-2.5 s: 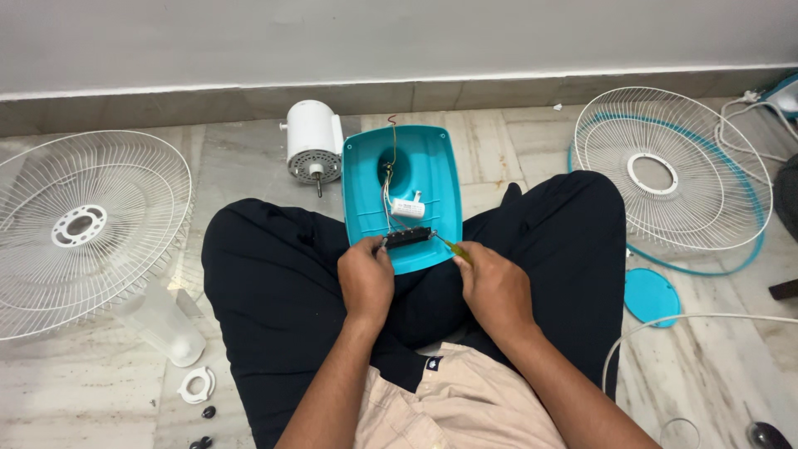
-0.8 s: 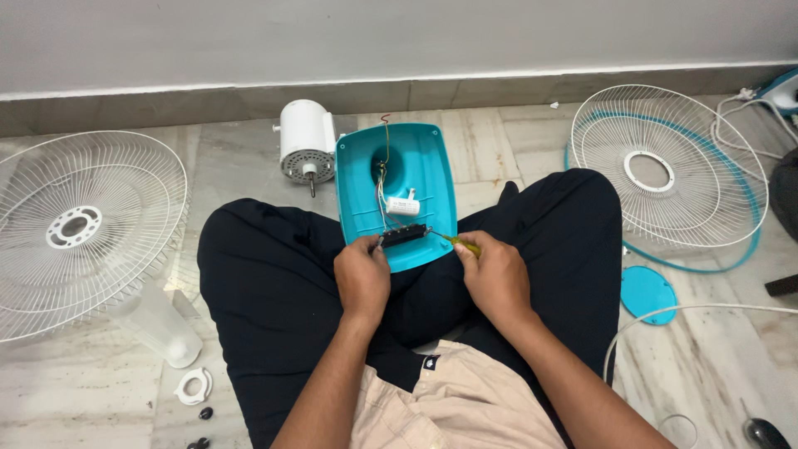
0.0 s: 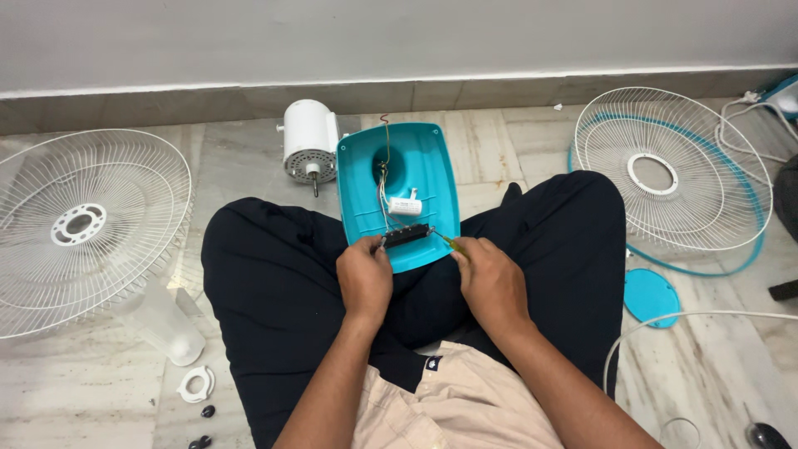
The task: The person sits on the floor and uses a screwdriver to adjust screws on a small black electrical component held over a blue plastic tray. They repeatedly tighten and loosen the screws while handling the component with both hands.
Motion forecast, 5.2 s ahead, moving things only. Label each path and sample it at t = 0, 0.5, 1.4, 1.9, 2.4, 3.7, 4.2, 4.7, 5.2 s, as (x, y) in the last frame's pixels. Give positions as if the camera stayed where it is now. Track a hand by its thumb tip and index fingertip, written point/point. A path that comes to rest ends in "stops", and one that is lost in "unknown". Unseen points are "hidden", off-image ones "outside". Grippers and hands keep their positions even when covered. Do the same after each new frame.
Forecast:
yellow-handled screwdriver: (455, 246) (461, 246) (466, 240) (466, 243) (381, 228) (148, 381) (158, 368) (397, 229) (403, 244)
black switch block: (405, 234) (404, 235) (404, 235) (404, 234) (394, 247) stops
small metal screw: hidden hidden hidden hidden hidden hidden (82, 428) (344, 263) hidden
left hand: (379, 246)/(376, 235) (379, 246)/(376, 235) (378, 247)/(376, 234) (379, 248)/(376, 236) (328, 272)/(313, 249) (116, 426)/(118, 425) (94, 396)/(92, 392) (338, 267)/(336, 258) (371, 249)/(377, 240)
right hand: (455, 255)/(458, 244) (454, 246)/(459, 242) (463, 235)/(467, 237) (462, 238)/(470, 239) (383, 242)/(376, 213) (159, 432)/(175, 413) (151, 429)/(158, 412) (416, 226)/(396, 249) (417, 252)/(408, 243)

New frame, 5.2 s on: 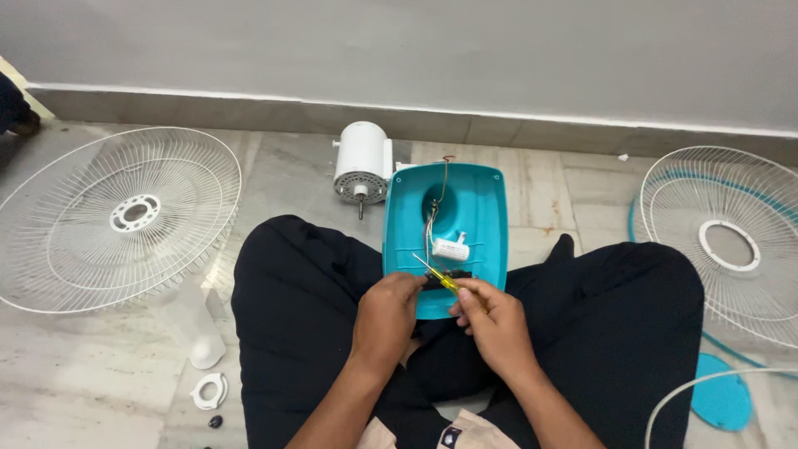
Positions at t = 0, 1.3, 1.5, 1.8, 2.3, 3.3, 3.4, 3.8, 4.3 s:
yellow-handled screwdriver: (448, 283) (443, 274) (440, 278) (441, 279) (441, 283) (439, 286) (438, 287) (462, 289) (465, 305)
right hand: (462, 295)/(452, 283) (457, 286)/(451, 286) (454, 289)/(450, 287) (456, 291)/(452, 288) (453, 294)/(450, 291) (451, 297)/(448, 293) (449, 298)/(447, 293) (455, 295)/(455, 281) (450, 307)/(454, 302)

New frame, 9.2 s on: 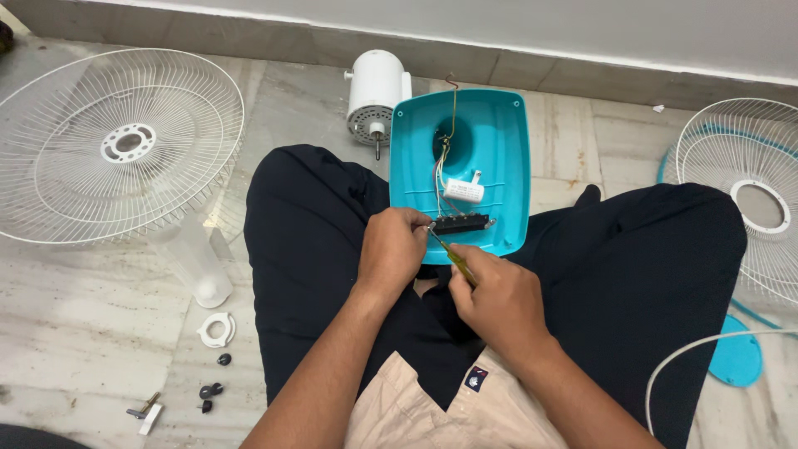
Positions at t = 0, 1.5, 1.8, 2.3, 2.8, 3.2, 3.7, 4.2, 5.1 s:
yellow-handled screwdriver: (458, 261) (451, 253) (459, 258) (458, 257) (434, 243) (438, 243) (447, 251) (453, 255) (440, 245)
right hand: (454, 267)/(452, 246) (455, 261)/(456, 253) (454, 266)/(461, 242) (457, 266)/(459, 248) (440, 265)/(448, 268) (442, 264)/(449, 260) (443, 252)/(446, 245) (454, 263)/(453, 239) (444, 263)/(443, 252)

